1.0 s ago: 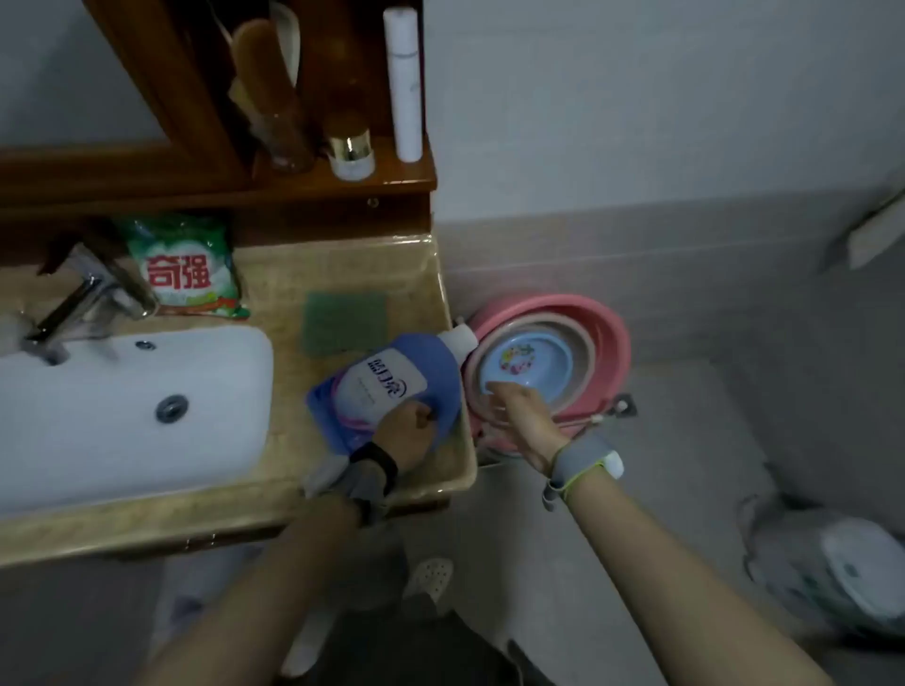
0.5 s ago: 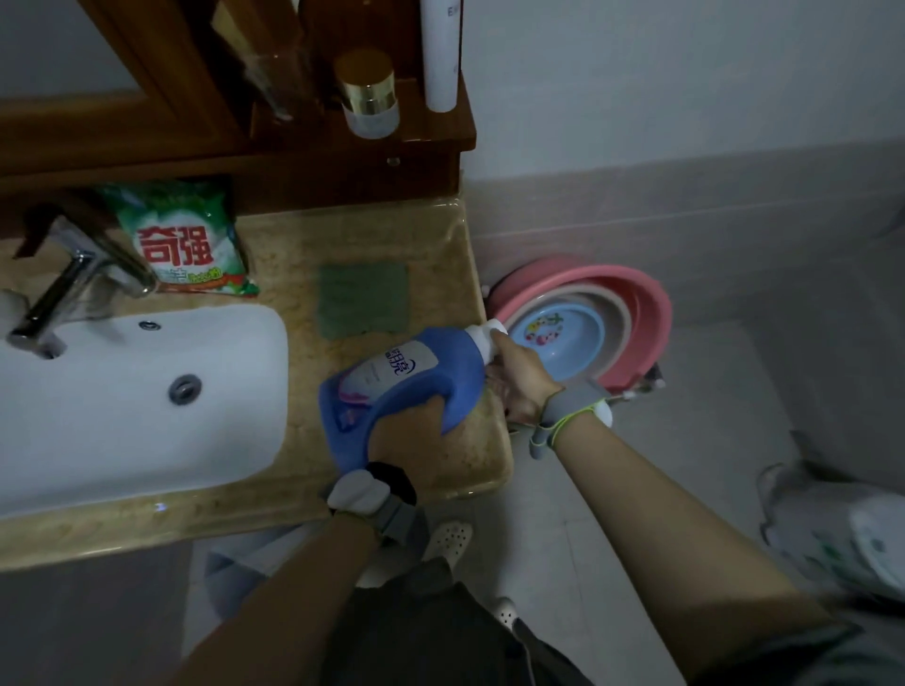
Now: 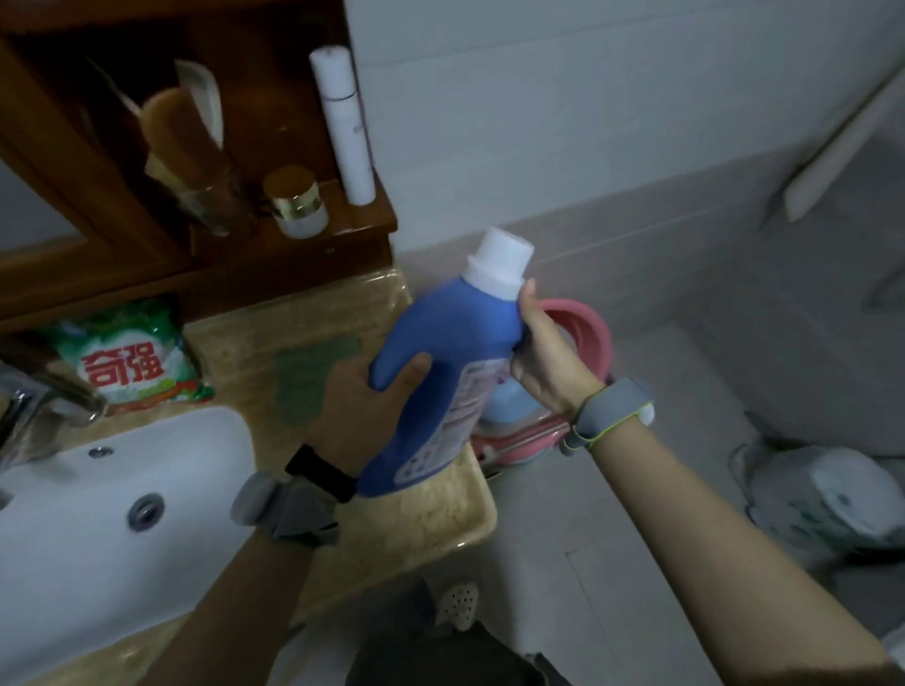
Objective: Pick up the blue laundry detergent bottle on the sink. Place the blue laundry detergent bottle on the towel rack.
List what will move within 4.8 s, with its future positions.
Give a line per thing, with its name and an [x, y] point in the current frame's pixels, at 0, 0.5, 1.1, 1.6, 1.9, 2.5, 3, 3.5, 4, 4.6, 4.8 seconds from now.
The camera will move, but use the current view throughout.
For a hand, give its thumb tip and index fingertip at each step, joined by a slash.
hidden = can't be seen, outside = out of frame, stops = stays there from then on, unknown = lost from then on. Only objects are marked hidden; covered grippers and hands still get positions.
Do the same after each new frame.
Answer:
large blue detergent bottle: [441, 371] outside hidden hidden hidden hidden hidden hidden hidden hidden hidden
left hand: [427, 361]/[383, 403] [811, 253]/[756, 306] unknown
right hand: [518, 280]/[479, 290] outside unknown

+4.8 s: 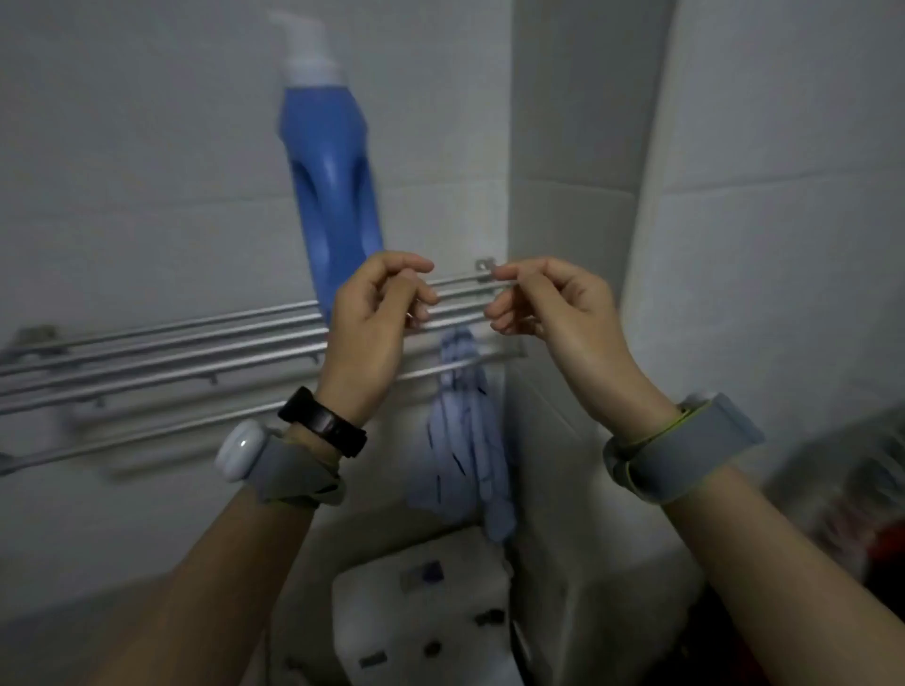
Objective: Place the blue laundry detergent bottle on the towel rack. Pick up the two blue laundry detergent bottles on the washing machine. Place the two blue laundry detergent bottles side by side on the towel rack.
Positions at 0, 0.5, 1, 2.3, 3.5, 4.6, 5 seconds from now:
large blue detergent bottle: [331, 184] [331, 184] [331, 184] [331, 184] [331, 184] [331, 184] [347, 198]
large blue detergent bottle: hidden outside outside outside [424, 160] [418, 202] [416, 204]
small blue detergent bottle: hidden hidden hidden outside [601, 172] [487, 226] [475, 217]
left hand: [409, 273]/[432, 274] outside outside outside [376, 50]/[386, 163] [439, 200]/[412, 156] [381, 234]/[282, 182]
right hand: [523, 276]/[494, 283] outside unknown

